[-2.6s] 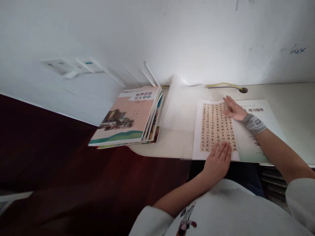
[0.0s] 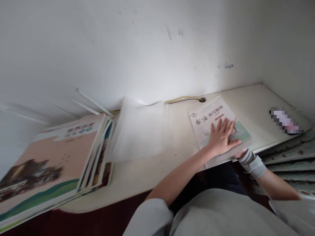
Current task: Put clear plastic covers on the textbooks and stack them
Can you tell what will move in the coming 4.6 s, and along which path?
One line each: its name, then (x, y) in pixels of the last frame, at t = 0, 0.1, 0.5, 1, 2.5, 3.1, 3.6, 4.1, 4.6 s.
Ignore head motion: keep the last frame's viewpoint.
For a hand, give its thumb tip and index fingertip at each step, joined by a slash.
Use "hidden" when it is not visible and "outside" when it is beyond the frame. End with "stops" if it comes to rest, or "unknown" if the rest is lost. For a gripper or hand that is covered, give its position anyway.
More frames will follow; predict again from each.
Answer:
white and green calligraphy textbook in clear cover: (219, 130) (220, 130) (220, 136) (212, 138) (208, 136) stops
left hand: (241, 141)/(234, 119) (238, 142)/(232, 120) (202, 118)/(198, 113) (191, 147)/(180, 156) (177, 115)/(178, 118) (199, 130)/(198, 121) (216, 149)/(212, 132) (201, 131)/(200, 121) (189, 124)/(180, 119)
right hand: (225, 137)/(226, 122) (233, 134)/(231, 120) (248, 142)/(249, 131) (235, 124)/(240, 119) (223, 106)/(225, 108) (222, 110)/(221, 110) (216, 111)/(215, 107) (196, 132)/(197, 120) (217, 118)/(221, 110)

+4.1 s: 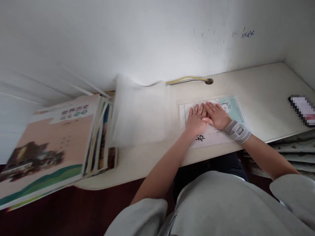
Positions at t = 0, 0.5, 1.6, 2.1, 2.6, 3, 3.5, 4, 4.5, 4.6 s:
white and green calligraphy textbook in clear cover: (213, 122) (215, 126) (216, 126) (212, 122) (212, 128) (216, 128) (218, 126) (218, 125) (220, 127) (223, 128)
left hand: (207, 118)/(206, 106) (193, 110)/(183, 103) (180, 104)/(174, 96) (178, 104)/(172, 95) (179, 102)/(178, 100) (181, 101)/(176, 109) (199, 109)/(193, 98) (205, 114)/(199, 104) stops
right hand: (202, 119)/(203, 105) (225, 104)/(229, 95) (214, 98)/(212, 92) (218, 94)/(216, 94) (214, 96)/(220, 103) (221, 95)/(223, 96) (218, 98)/(222, 100) (233, 91)/(233, 93) (225, 138)/(224, 120) (223, 145)/(220, 127)

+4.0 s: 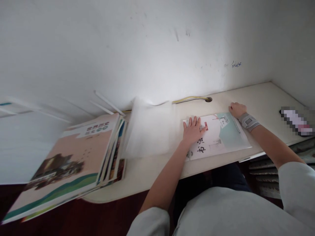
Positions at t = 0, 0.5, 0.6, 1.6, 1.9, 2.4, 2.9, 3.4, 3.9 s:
white and green calligraphy textbook in clear cover: (216, 136) (215, 136) (217, 136) (236, 113) (245, 98) (247, 98) stops
clear plastic book cover: hidden hidden hidden hidden hidden hidden (148, 132) (207, 126) (198, 136)
left hand: (206, 127)/(200, 119) (206, 126)/(201, 118) (205, 126)/(200, 118) (222, 133)/(216, 124) (236, 117)/(229, 109) (237, 119)/(234, 109) (169, 141)/(164, 138) (212, 141)/(218, 141) (157, 138)/(158, 131)
right hand: (229, 106)/(230, 108) (224, 148)/(222, 131) (223, 156)/(220, 138) (229, 108)/(233, 101) (234, 97)/(238, 93) (238, 92)/(241, 89) (209, 131)/(205, 127) (229, 123)/(226, 115) (227, 128)/(229, 113)

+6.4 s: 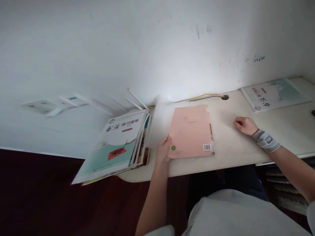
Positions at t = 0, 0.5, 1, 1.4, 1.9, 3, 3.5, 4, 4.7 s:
pink history textbook: (191, 131) (192, 131) (193, 132) (194, 132) (193, 131) (204, 130) (204, 131) stops
clear plastic book cover: (204, 131) (204, 131) (204, 131) (204, 131) (204, 131) (214, 126) (213, 128) stops
left hand: (172, 135)/(173, 135) (176, 138)/(177, 136) (175, 145)/(172, 143) (175, 145)/(175, 145) (187, 146)/(178, 132) (225, 147)/(232, 140) stops
right hand: (235, 123)/(236, 127) (234, 122)/(237, 126) (235, 122)/(238, 126) (234, 122)/(238, 126) (234, 121)/(237, 125) (244, 139)/(243, 132) (248, 137)/(247, 139) (243, 141)/(246, 133) (248, 138)/(246, 138)

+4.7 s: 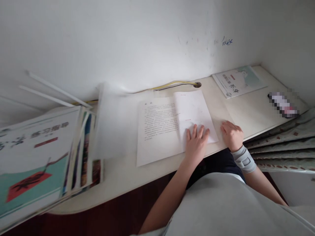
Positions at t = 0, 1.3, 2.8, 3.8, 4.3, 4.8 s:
pink history textbook: (177, 128) (178, 131) (182, 131) stops
left hand: (202, 140)/(208, 131) (208, 142)/(211, 133) (220, 142)/(216, 132) (210, 114)/(210, 100) (211, 115)/(210, 99) (208, 120)/(205, 109)
right hand: (223, 126)/(221, 126) (221, 135)/(220, 132) (221, 135)/(221, 127) (209, 103)/(208, 98) (211, 104)/(209, 99) (222, 113)/(223, 103)

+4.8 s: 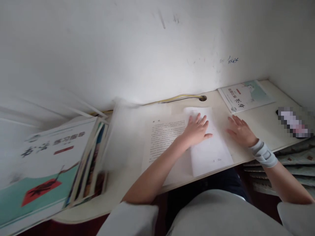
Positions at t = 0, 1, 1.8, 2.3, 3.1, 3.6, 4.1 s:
pink history textbook: (187, 144) (189, 144) (192, 145) (192, 143) (194, 144) stops
clear plastic book cover: (193, 139) (197, 141) (198, 142) stops
left hand: (211, 135)/(209, 123) (209, 170)/(210, 159) (213, 167)/(217, 159) (201, 165)/(214, 154) (208, 166)/(219, 157) (212, 165)/(220, 155) (209, 166)/(213, 150)
right hand: (227, 129)/(228, 118) (233, 142)/(233, 130) (233, 142)/(233, 130) (235, 139)/(234, 130) (235, 140)/(234, 130) (234, 140)/(234, 130) (236, 138)/(236, 127)

